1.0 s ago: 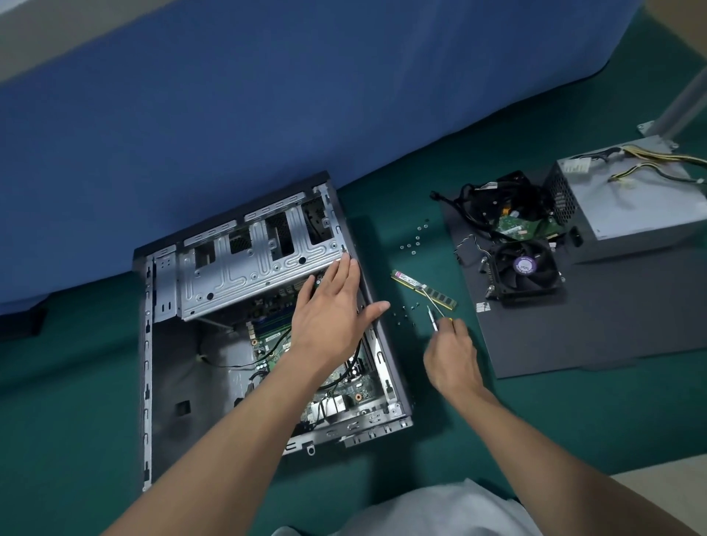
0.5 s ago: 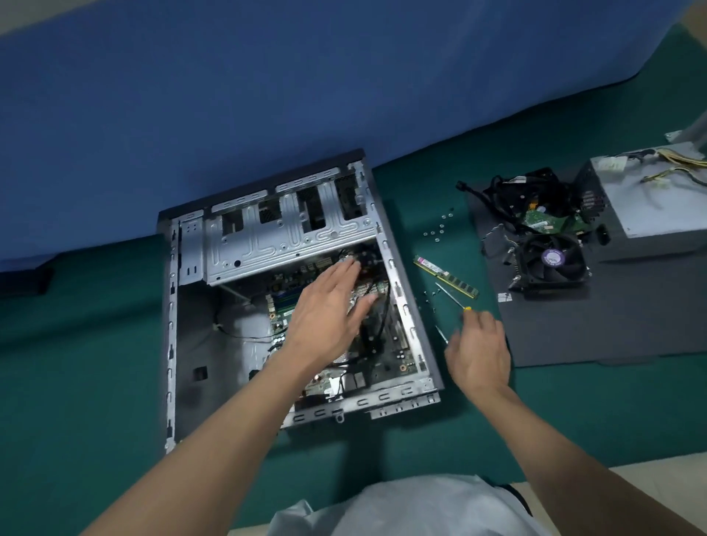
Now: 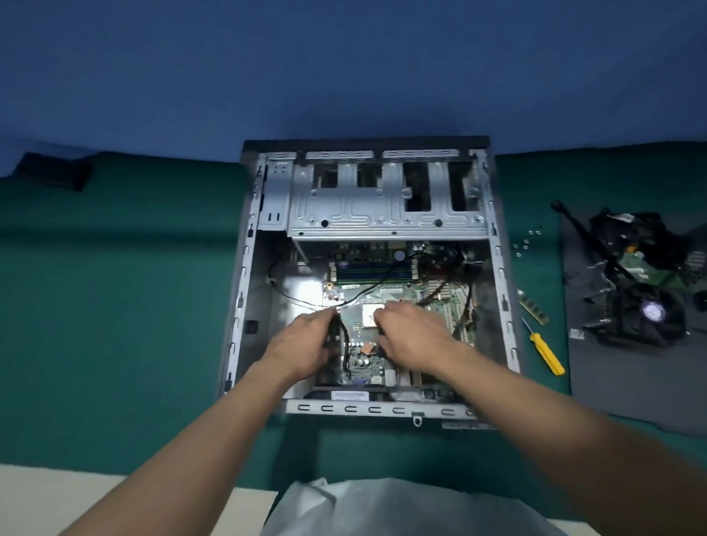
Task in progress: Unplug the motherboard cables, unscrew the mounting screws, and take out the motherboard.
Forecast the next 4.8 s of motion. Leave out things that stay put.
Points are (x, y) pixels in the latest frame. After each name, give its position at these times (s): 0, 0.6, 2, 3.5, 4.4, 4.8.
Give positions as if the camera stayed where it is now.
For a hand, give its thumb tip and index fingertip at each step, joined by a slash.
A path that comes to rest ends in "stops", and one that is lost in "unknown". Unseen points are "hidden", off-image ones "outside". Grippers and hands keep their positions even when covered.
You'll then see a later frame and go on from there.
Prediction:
green motherboard: (392, 309) (387, 316) (387, 304) (406, 308) (401, 308) (397, 309)
short black cable: (345, 343) (345, 343) (326, 320) (549, 290) (565, 318) (565, 318)
black cable with orange connector: (466, 309) (466, 309) (466, 309) (466, 309) (407, 356) (466, 367)
left hand: (333, 348)/(335, 311) (342, 289)/(333, 263) (325, 350)/(300, 317) (358, 340)/(354, 334) (364, 355)/(359, 334) (364, 356)/(359, 335)
right hand: (382, 334)/(380, 326) (424, 278)/(416, 278) (337, 343)/(347, 338) (550, 296)/(545, 293) (396, 366)/(414, 352) (429, 371)/(442, 383)

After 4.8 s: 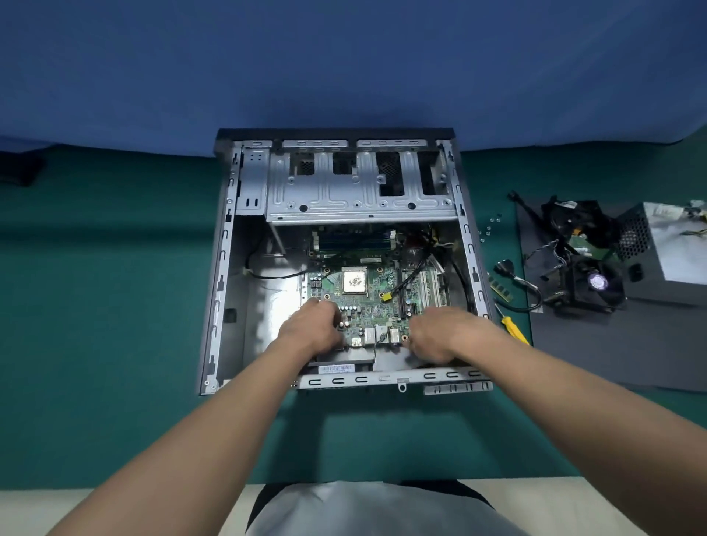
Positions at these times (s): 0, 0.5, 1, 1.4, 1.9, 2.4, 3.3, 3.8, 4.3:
green motherboard: (376, 290) (373, 289) (377, 291) (373, 288) (364, 292) (334, 310) (326, 302) (360, 294) (581, 213)
left hand: (345, 339)/(338, 320) (387, 342)/(363, 351) (342, 337)/(338, 341) (344, 331)/(336, 333) (350, 335)/(324, 362) (348, 337)/(333, 359) (437, 355)/(381, 352) (416, 377)/(372, 374) (452, 354)/(428, 356)
right hand: (408, 346)/(421, 356) (392, 343)/(387, 329) (381, 351)/(380, 331) (386, 321)/(390, 314) (349, 255)/(353, 232) (294, 279)/(314, 250) (325, 262)/(331, 261) (331, 208)/(341, 212) (669, 20)/outside

